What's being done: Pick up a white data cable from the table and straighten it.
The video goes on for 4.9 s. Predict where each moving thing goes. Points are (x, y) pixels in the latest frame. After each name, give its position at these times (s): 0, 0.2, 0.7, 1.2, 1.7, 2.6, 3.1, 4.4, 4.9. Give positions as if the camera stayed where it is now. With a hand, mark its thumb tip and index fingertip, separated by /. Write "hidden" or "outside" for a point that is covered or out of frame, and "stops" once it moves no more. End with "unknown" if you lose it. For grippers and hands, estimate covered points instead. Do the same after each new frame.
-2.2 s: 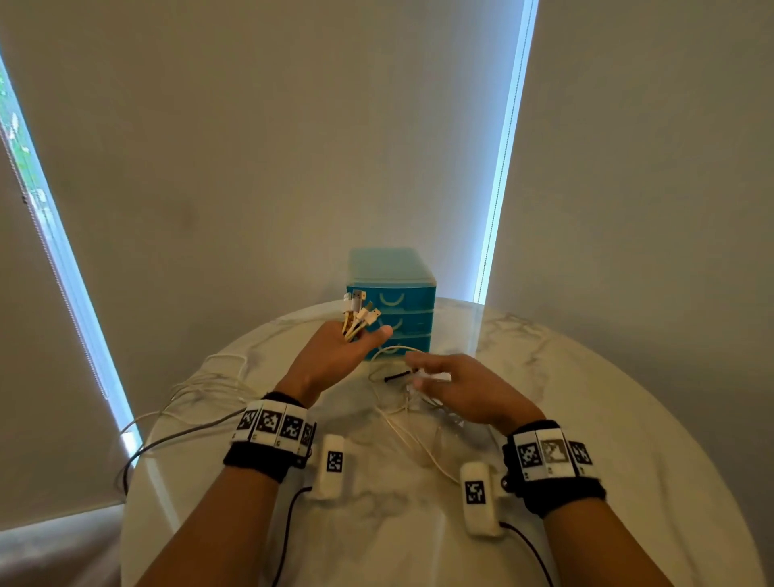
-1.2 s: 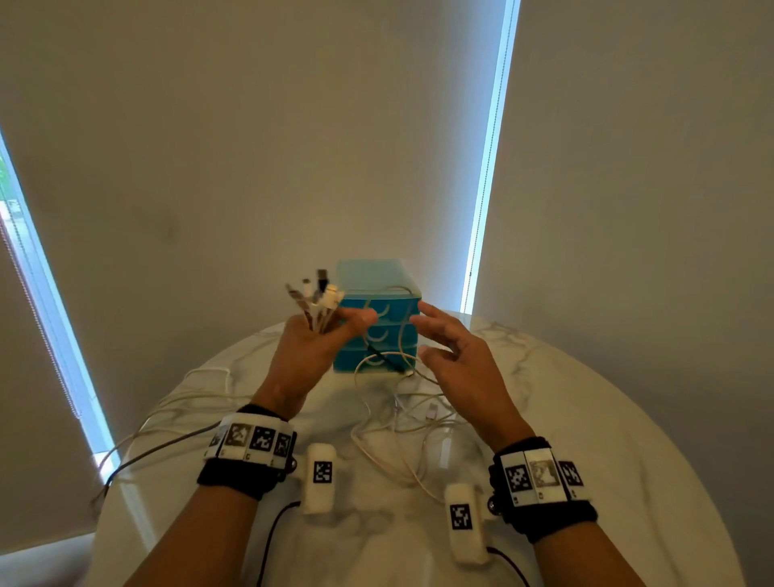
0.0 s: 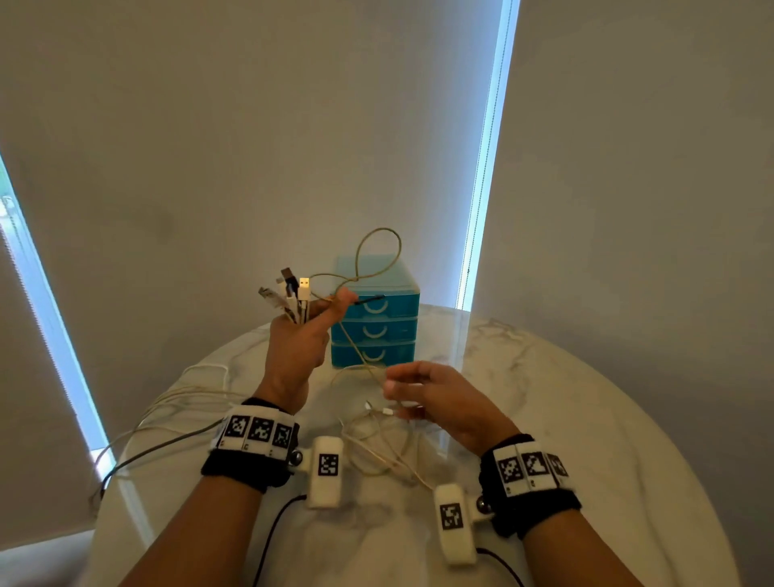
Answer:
bundle of data cables: (295, 305) (278, 303) (363, 332) (385, 350) (367, 331) (307, 312) (351, 332) (299, 298) (247, 300)
off-white cable with black plug: (359, 272) (333, 266) (409, 292) (419, 317) (410, 307) (439, 316) (422, 323) (384, 322) (380, 325)
left hand: (342, 293)/(350, 301) (323, 286)/(333, 291) (406, 360)/(405, 361) (433, 389)/(429, 382) (415, 357)/(411, 359) (349, 304)/(360, 319) (388, 355)/(382, 360) (341, 289)/(345, 302) (277, 279)/(284, 294)
right hand: (387, 386)/(386, 374) (398, 375)/(392, 364) (454, 314)/(445, 304) (447, 325)/(444, 311) (448, 317)/(448, 310) (479, 312)/(478, 312) (453, 334)/(448, 302) (383, 344)/(399, 323) (472, 300)/(461, 295)

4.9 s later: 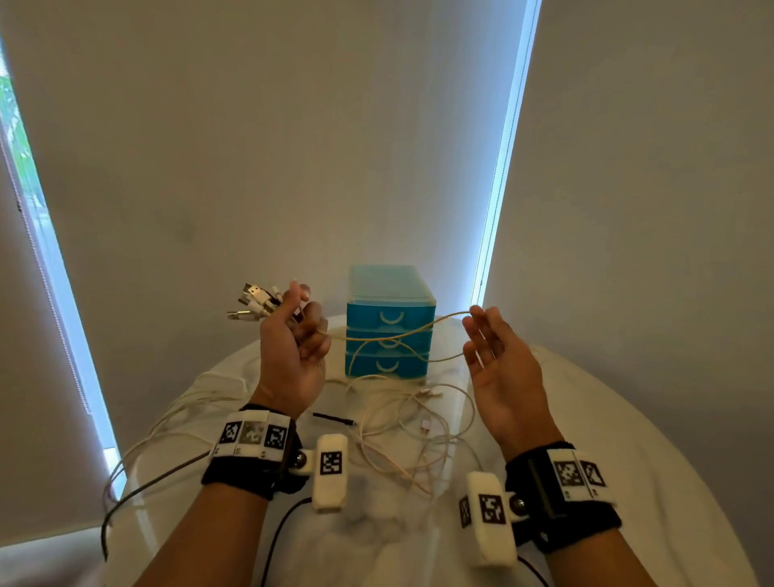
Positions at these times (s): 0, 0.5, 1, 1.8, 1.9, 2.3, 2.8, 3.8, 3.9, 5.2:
bundle of data cables: (270, 307) (296, 322) (280, 297) (273, 298) (265, 300) (229, 301) (185, 311) (341, 360) (342, 362) (379, 356)
off-white cable with black plug: (399, 336) (396, 313) (397, 300) (388, 311) (381, 320) (418, 333) (50, 283) (210, 372) (210, 374) hidden
white data cable: (397, 450) (397, 450) (397, 450) (397, 450) (397, 450) (397, 450) hidden hidden hidden (434, 354)
left hand: (299, 287)/(306, 302) (326, 300)/(351, 319) (321, 287)/(318, 314) (317, 293)/(315, 316) (310, 292)/(311, 313) (270, 275)/(271, 309) (211, 289)/(228, 300) (343, 359)/(329, 360) (344, 363)/(330, 356) (413, 385)/(405, 386)
right hand: (492, 315)/(480, 309) (415, 376)/(420, 357) (424, 338)/(402, 330) (455, 266)/(448, 289) (449, 294)/(439, 316) (528, 294)/(524, 284) (259, 273)/(243, 261) (330, 323)/(337, 331) (331, 323)/(338, 332) (458, 343)/(441, 343)

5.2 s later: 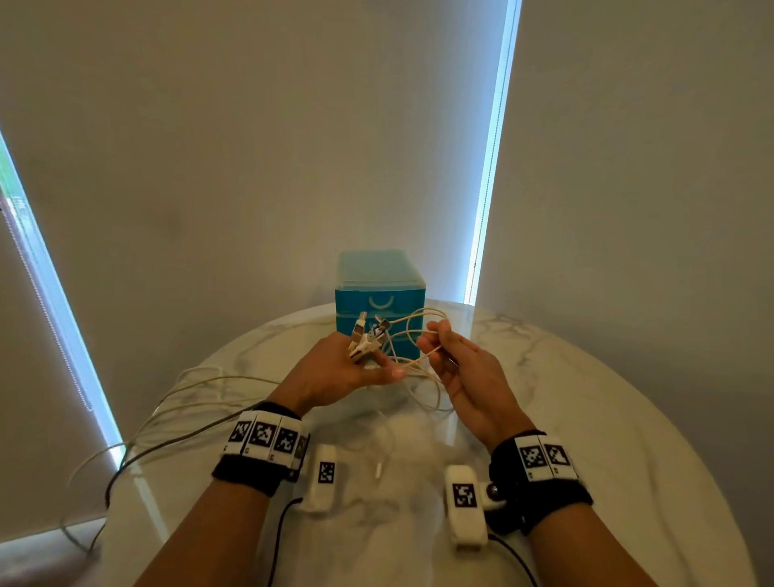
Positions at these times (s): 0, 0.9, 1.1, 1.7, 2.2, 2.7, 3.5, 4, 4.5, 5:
bundle of data cables: (366, 341) (302, 308) (301, 307) (329, 311) (299, 309) (333, 314) (349, 322) (279, 299) (278, 304) (297, 305)
white data cable: (411, 336) (368, 332) (373, 331) (383, 343) (377, 332) (391, 339) (381, 386) (351, 347) (380, 319) (395, 338)
left hand: (401, 369)/(394, 371) (357, 297)/(359, 308) (357, 295)/(358, 307) (379, 322)/(380, 328) (354, 303)/(353, 318) (355, 289)/(371, 336) (358, 278)/(376, 323) (319, 281)/(326, 292) (302, 286)/(309, 301) (332, 284)/(338, 313)
right hand: (447, 325)/(429, 326) (383, 347)/(399, 348) (374, 365)/(372, 370) (399, 340)/(425, 312) (412, 346)/(394, 319) (482, 303)/(467, 295) (394, 340)/(395, 338) (341, 378)/(336, 380) (403, 330)/(383, 348) (434, 331)/(423, 329)

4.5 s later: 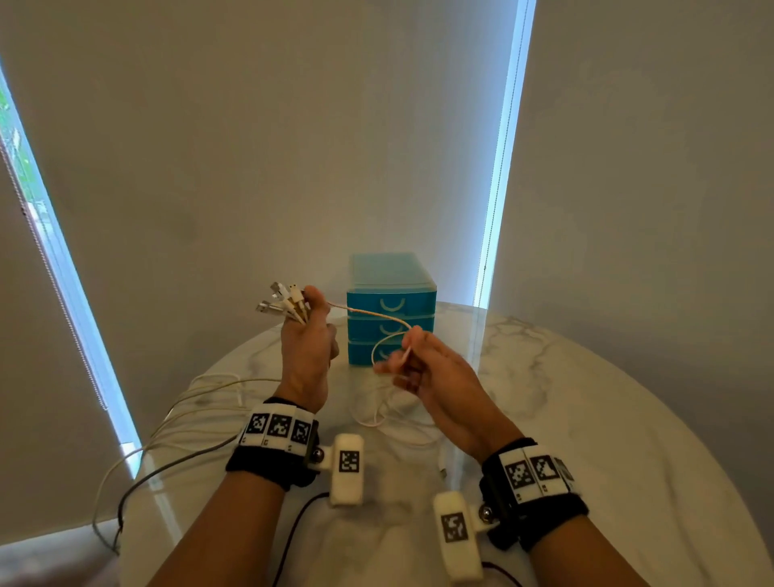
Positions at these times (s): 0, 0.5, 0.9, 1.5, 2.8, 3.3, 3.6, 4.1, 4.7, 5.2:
bundle of data cables: (291, 306) (310, 307) (370, 336) (340, 319) (298, 313) (358, 326) (368, 329) (321, 312) (271, 308) (273, 306)
white data cable: (393, 322) (408, 340) (408, 379) (429, 333) (394, 313) (423, 328) (421, 325) (394, 310) (411, 354) (361, 317)
left hand: (315, 289)/(322, 304) (345, 287)/(351, 316) (415, 346)/(409, 365) (387, 311)/(389, 323) (344, 292)/(353, 302) (411, 343)/(395, 338) (413, 340)/(406, 343) (374, 302)/(371, 313) (295, 273)/(310, 311) (311, 296)/(306, 319)
right hand: (415, 333)/(395, 350) (446, 334)/(435, 332) (426, 351)/(437, 342) (487, 309)/(477, 300) (461, 330)/(452, 336) (459, 324)/(449, 325) (460, 316)/(440, 316) (410, 359)/(417, 351) (612, 323)/(608, 312) (379, 237)/(358, 237)

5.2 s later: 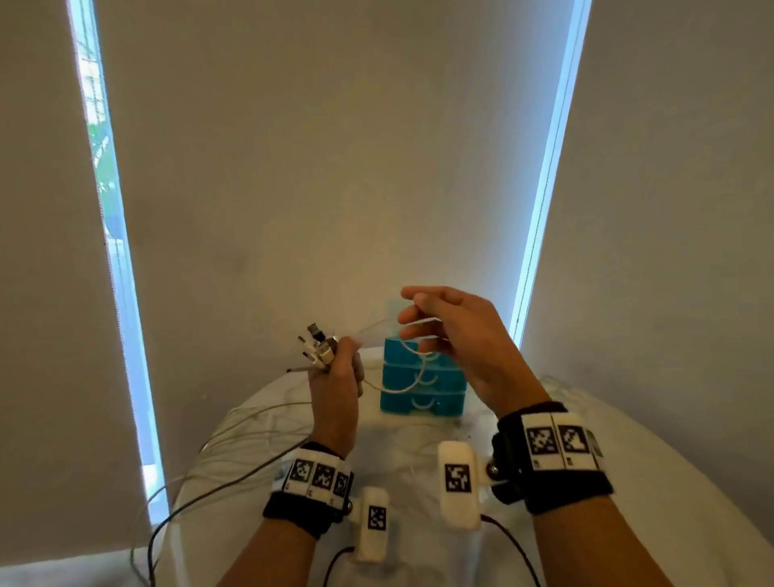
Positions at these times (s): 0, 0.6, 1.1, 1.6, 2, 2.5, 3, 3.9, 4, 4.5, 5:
bundle of data cables: (322, 351) (406, 386) (419, 413) (395, 388) (378, 377) (377, 370) (368, 367) (379, 368) (393, 377) (309, 358) (401, 386)
white data cable: (405, 369) (329, 406) (328, 407) (324, 413) hidden hidden hidden hidden hidden hidden hidden
white data cable: (476, 490) (476, 490) (476, 490) (467, 483) (441, 437) (441, 429) (487, 401) (466, 468) (463, 475) (497, 430) (465, 436)
left hand: (357, 344)/(353, 367) (425, 386)/(432, 406) (427, 422)/(421, 432) (421, 389)/(418, 417) (409, 364)/(420, 381) (410, 361)/(426, 371) (396, 355)/(412, 367) (425, 359)/(426, 375) (437, 373)/(435, 389) (334, 341)/(346, 349) (446, 399)/(445, 391)
right hand: (429, 295)/(409, 293) (432, 399)/(436, 372) (445, 390)/(434, 383) (449, 425)/(443, 417) (434, 467)/(435, 465) (441, 437)/(428, 435) (520, 400)/(500, 405) (466, 401)/(482, 428) (450, 405)/(464, 426) (528, 410)/(529, 416) (470, 403)/(475, 392)

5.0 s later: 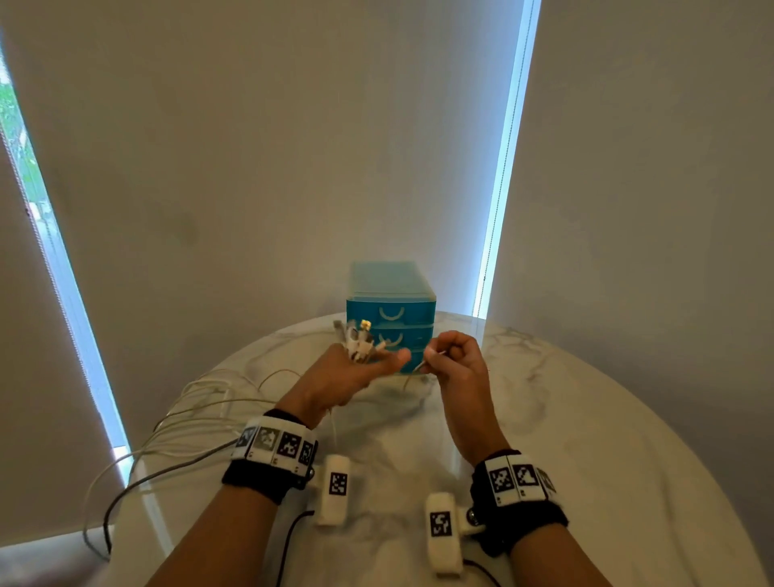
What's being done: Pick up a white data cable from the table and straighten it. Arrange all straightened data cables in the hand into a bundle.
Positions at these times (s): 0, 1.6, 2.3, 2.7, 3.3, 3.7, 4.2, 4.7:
bundle of data cables: (359, 344) (281, 315) (336, 320) (390, 394) (399, 372) (416, 376) (395, 371) (384, 347)
white data cable: (409, 381) (438, 386) hidden hidden hidden hidden hidden hidden
left hand: (405, 353)/(405, 346) (307, 285)/(320, 323) (353, 303)/(361, 333) (411, 407)/(411, 386) (403, 396)/(404, 386) (399, 409)/(406, 381) (398, 409)/(393, 347) (380, 328)/(374, 364)
right hand: (430, 356)/(435, 344) (545, 322)/(543, 308) (415, 352)/(403, 353) (387, 361)/(384, 345) (410, 341)/(391, 332) (414, 350)/(399, 371) (394, 340)/(393, 361) (396, 315)/(388, 332)

